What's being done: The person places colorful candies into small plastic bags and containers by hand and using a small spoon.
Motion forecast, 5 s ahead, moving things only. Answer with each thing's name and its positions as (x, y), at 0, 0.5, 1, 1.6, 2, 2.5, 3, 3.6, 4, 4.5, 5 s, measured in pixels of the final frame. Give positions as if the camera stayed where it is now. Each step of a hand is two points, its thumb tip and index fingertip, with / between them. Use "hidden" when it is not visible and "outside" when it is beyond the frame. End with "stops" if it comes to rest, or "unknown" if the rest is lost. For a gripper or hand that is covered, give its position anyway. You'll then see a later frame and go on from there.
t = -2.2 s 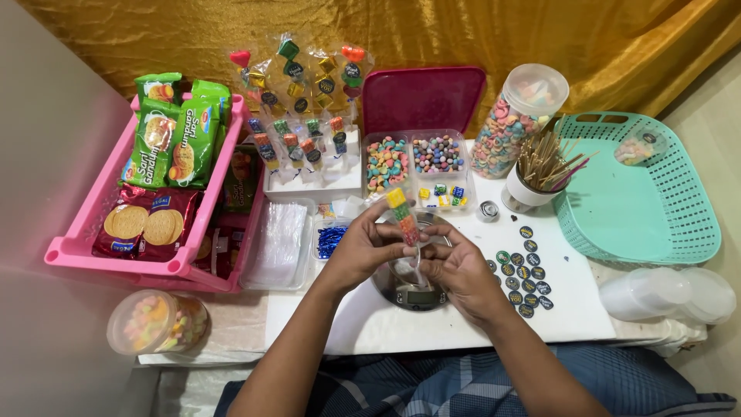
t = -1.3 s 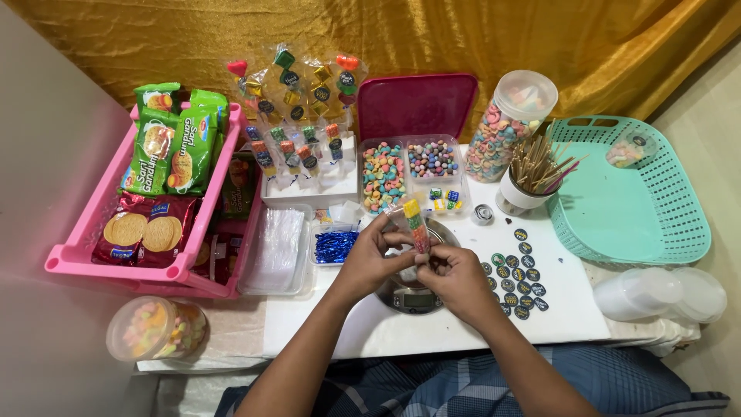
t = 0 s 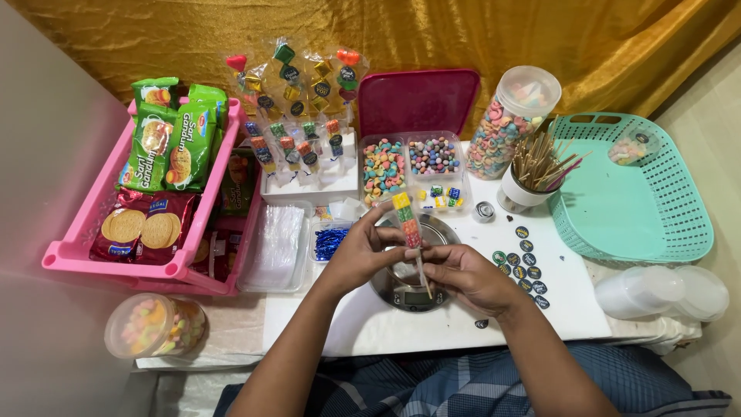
colorful candy skewer in clear wrapper: (410, 228) (405, 215) (400, 210) (413, 220) (414, 220) (424, 214) (420, 216) (417, 218) (409, 223) (405, 226) (401, 221)
left hand: (411, 261)/(402, 204) (415, 240)/(389, 193) (406, 234)/(385, 192) (414, 247)/(401, 201) (418, 246)/(402, 210) (342, 237)/(344, 232) (327, 245)/(334, 243) (384, 250)/(391, 244) (407, 254)/(398, 235) (411, 255)/(394, 232) (414, 242)/(382, 232)
right hand: (417, 269)/(404, 266) (423, 251)/(426, 248) (418, 253)/(416, 247) (410, 261)/(422, 246) (417, 265)/(419, 225) (423, 259)/(427, 216) (420, 261)/(424, 217) (420, 264)/(423, 224) (409, 266)/(409, 224) (407, 268)/(402, 231) (409, 256)/(415, 235)

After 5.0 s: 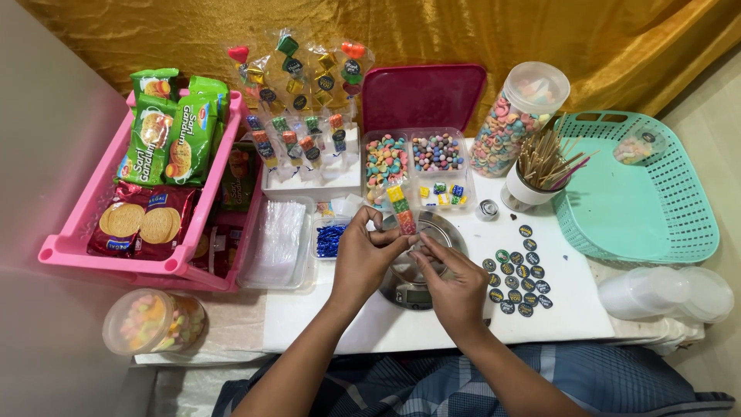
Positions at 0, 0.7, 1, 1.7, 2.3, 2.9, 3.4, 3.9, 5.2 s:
colorful candy skewer in clear wrapper: (404, 218) (411, 220) (413, 221) (423, 225) (422, 228) (423, 227) (419, 221) (428, 234) (432, 226)
left hand: (417, 240)/(385, 229) (412, 244)/(386, 232) (412, 246)/(386, 233) (416, 242)/(385, 218) (416, 248)/(411, 222) (421, 245)/(419, 221) (415, 243)/(412, 223) (414, 254)/(413, 237) (422, 242)/(419, 234)
right hand: (412, 254)/(419, 232) (410, 258)/(422, 233) (409, 259)/(421, 231) (411, 258)/(418, 232) (408, 262)/(414, 236) (418, 256)/(426, 233) (430, 241)/(424, 221) (429, 246)/(428, 236) (433, 237)/(434, 236)

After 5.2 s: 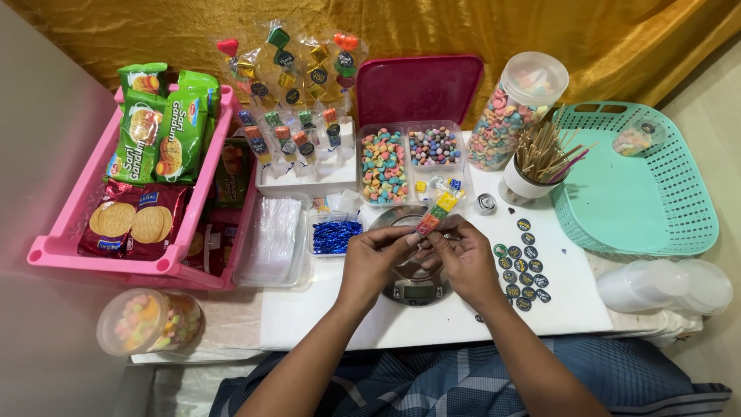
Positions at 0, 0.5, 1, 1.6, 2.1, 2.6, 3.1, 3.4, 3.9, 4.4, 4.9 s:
colorful candy skewer in clear wrapper: (430, 221) (428, 222) (418, 223) (418, 219) (427, 217) (423, 213) (421, 217) (432, 219) (423, 218) (438, 209) (430, 205)
left hand: (419, 238)/(416, 229) (412, 233)/(411, 232) (386, 233)/(389, 235) (394, 231)/(401, 211) (413, 234)/(414, 214) (410, 231)/(413, 219) (402, 240)/(405, 235) (412, 245)/(415, 240) (410, 241)/(412, 236) (426, 250)/(426, 231) (421, 235)/(431, 232)
right hand: (431, 233)/(432, 231) (432, 235)/(432, 234) (417, 242)/(417, 245) (428, 237)/(425, 238) (432, 230)/(430, 231) (431, 231)/(432, 232) (422, 242)/(421, 242) (422, 237)/(424, 235) (421, 237)/(431, 217) (432, 229)/(429, 226) (431, 229)/(427, 224)

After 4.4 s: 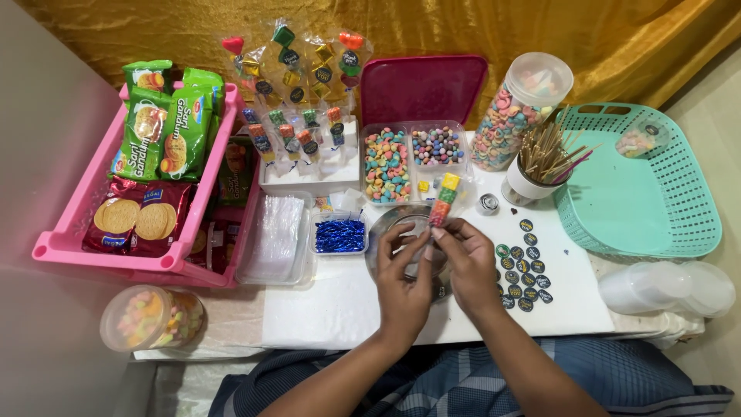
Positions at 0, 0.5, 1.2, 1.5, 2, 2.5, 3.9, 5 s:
colorful candy skewer in clear wrapper: (441, 208) (433, 205) (425, 208) (424, 209) (424, 207) (426, 207) (431, 218) (426, 213)
left hand: (429, 250)/(429, 230) (424, 234)/(434, 232) (419, 233)/(419, 228) (419, 234)/(418, 226) (419, 234)/(417, 225) (420, 239)/(413, 222) (415, 236)/(424, 239) (418, 244)/(423, 245)

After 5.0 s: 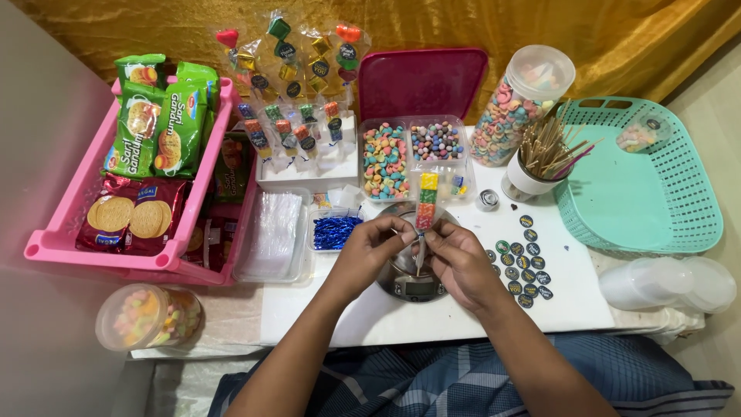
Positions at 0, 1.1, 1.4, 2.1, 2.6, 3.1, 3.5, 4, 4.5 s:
colorful candy skewer in clear wrapper: (426, 210) (425, 208) (430, 203) (424, 210) (401, 216) (396, 218) (400, 217) (402, 219) (412, 239)
blue twist tie: (419, 235) (417, 235) (421, 231) (419, 238) (408, 240) (398, 242) (401, 240) (404, 243) hidden
left hand: (418, 241)/(423, 241) (413, 233)/(421, 238) (408, 234)/(414, 231) (412, 239)/(418, 242) (408, 224)/(403, 218) (406, 223)/(392, 213) (406, 224)/(395, 214) (412, 228)/(397, 216) (411, 247)/(403, 225)
right hand: (427, 233)/(422, 231) (428, 233)/(420, 230) (431, 229)/(423, 225) (427, 233)/(419, 229) (413, 242)/(401, 240) (435, 259)/(440, 261) (446, 282)/(453, 276) (445, 286)/(456, 280) (464, 259)/(482, 265)

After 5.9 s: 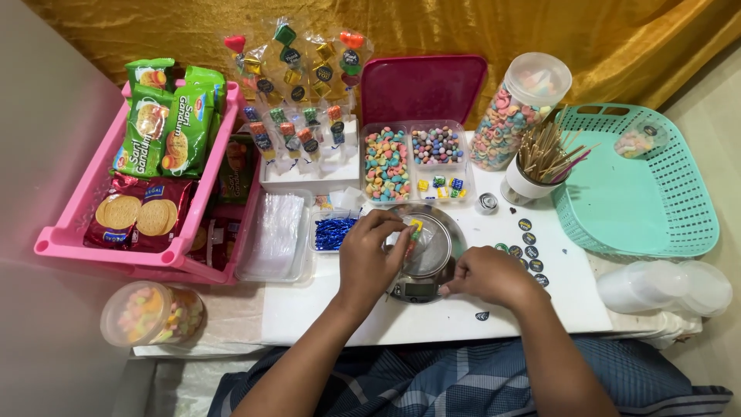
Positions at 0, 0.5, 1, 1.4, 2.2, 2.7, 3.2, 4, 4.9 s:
left hand: (409, 229)/(406, 232) (433, 247)/(441, 236) (510, 282)/(514, 265) (523, 254)/(513, 233) (519, 249)/(513, 233) (517, 245)/(515, 236) (516, 243)/(517, 236) (514, 246)/(520, 237) (518, 247)/(522, 230)
right hand: (448, 286)/(458, 289) (459, 277)/(460, 279) (532, 226)/(526, 219) (531, 226)/(523, 219) (529, 221)/(525, 217) (530, 221)/(523, 217) (530, 222)/(529, 220) (532, 221)/(525, 219) (533, 216)/(528, 214)

